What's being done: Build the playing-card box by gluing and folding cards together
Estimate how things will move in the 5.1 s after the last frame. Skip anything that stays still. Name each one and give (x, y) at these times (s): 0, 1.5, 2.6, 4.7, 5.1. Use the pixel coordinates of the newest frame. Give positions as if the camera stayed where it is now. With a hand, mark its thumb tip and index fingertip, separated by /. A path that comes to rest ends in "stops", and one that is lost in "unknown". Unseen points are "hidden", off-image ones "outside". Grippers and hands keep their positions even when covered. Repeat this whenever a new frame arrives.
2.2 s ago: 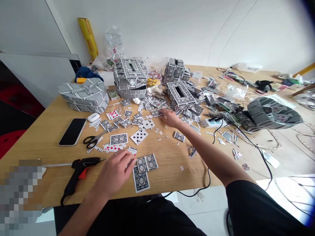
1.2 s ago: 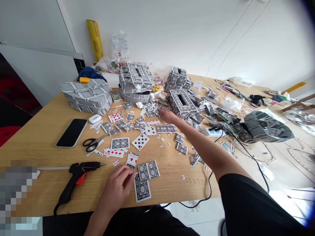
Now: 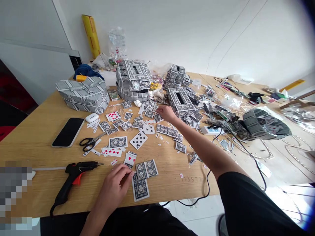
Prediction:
small card scrap: (158, 107) (165, 102) (143, 147) hidden hidden
left hand: (132, 173)/(133, 177) (132, 173)/(132, 179) (98, 182)/(93, 199) unknown
right hand: (155, 113)/(157, 110) (161, 105)/(163, 104) (144, 147)/(145, 151) (144, 150)/(149, 153) (168, 136)/(174, 143)

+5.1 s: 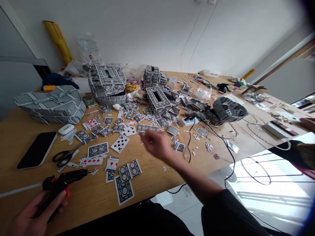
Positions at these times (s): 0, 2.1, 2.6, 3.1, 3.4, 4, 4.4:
black hot glue gun: hidden hidden hidden (56, 185) (60, 184) (62, 182) (61, 185)
rectangular playing-card tray: hidden (222, 113) (229, 108) (142, 124) (126, 141) (125, 147) (126, 148)
right hand: (143, 134)/(149, 140) (207, 113)/(211, 111) (216, 110)/(219, 107) (154, 140)/(147, 138) (138, 161)/(131, 159) (133, 170)/(131, 168) (136, 139)/(137, 130)

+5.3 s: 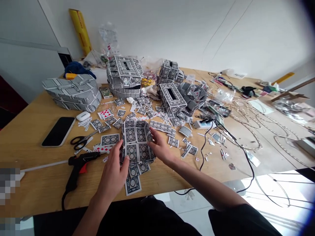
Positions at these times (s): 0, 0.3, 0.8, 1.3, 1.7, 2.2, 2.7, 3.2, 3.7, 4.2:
slotted playing-card lid with flaps: hidden hidden hidden hidden (173, 89) (129, 138) (126, 140) (116, 148) (117, 153) (120, 157)
left hand: (127, 154)/(123, 140) (125, 156)/(120, 141) (124, 158)/(120, 145) (116, 159)/(112, 151) (116, 158)/(113, 148) (102, 147)/(102, 134) (100, 147)/(101, 139) (86, 148)/(108, 138) (109, 156)/(108, 149) (117, 164)/(109, 154)
right hand: (147, 144)/(146, 127) (147, 145)/(148, 126) (168, 113)/(170, 108) unknown

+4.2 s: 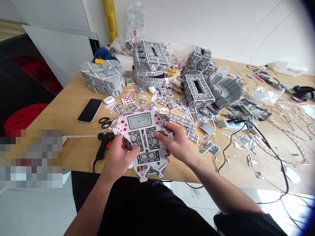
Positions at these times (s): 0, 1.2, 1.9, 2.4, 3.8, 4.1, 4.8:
slotted playing-card lid with flaps: (144, 140) (150, 137) (155, 129) (160, 130) (150, 138) (152, 138) (156, 145)
left hand: (141, 145)/(133, 135) (142, 141)/(139, 135) (142, 143)/(137, 122) unknown
right hand: (153, 132)/(156, 133) (162, 130)/(160, 126) (170, 122)/(158, 123) (176, 121)/(162, 125) (166, 153)/(152, 146) (161, 160)/(162, 139) (173, 148)/(172, 132)

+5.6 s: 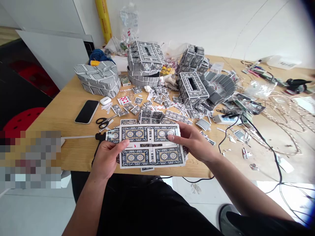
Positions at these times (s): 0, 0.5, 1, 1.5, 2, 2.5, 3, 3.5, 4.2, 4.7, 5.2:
black-handled scissors: (105, 122) (105, 122) (105, 122) (105, 122) (105, 122) (105, 122) (105, 121) (81, 123) (117, 180) stops
slotted playing-card lid with flaps: (151, 145) (150, 154) (150, 170) (149, 176) (150, 175) (162, 147) (153, 141) (146, 142) (134, 143) (130, 150) (130, 151)
left hand: (130, 140)/(128, 143) (130, 142)/(126, 147) (135, 151)/(130, 153) (140, 155)/(136, 157) (136, 143)/(131, 147) (100, 137)/(97, 140) (101, 124)/(101, 122) (76, 129)/(72, 129) (123, 188)/(117, 191) (120, 189)/(115, 191) (117, 184)/(117, 190)
right hand: (167, 141)/(166, 131) (173, 136)/(162, 133) (174, 171)/(179, 170) (160, 151)/(144, 140) (152, 160)/(142, 143) (166, 127)/(158, 127) (161, 126)/(157, 126) (156, 129)/(153, 125) (143, 140)/(142, 128) (138, 147)/(137, 137) (139, 151)/(138, 140)

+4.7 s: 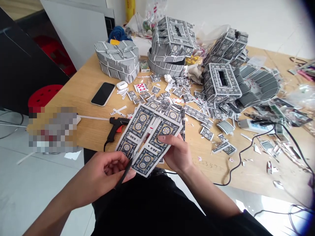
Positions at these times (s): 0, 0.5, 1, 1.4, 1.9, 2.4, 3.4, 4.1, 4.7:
black-handled scissors: (129, 165) (131, 165) (135, 166) (137, 167) (139, 166) (141, 166) (146, 166) stops
left hand: (133, 176)/(127, 177) (129, 171)/(129, 175) (136, 171)/(131, 180) (136, 171)/(130, 180) (135, 171)/(131, 182) (137, 171)/(131, 181) (145, 171)/(133, 182) (146, 170)/(135, 181) (145, 174)/(133, 184)
right hand: (158, 138)/(157, 128) (159, 143)/(157, 131) (161, 143)/(157, 129) (162, 144)/(159, 130) (163, 144)/(160, 130) (163, 144)/(162, 131) (162, 140)/(161, 130) (164, 142)/(161, 129) (164, 142)/(161, 130)

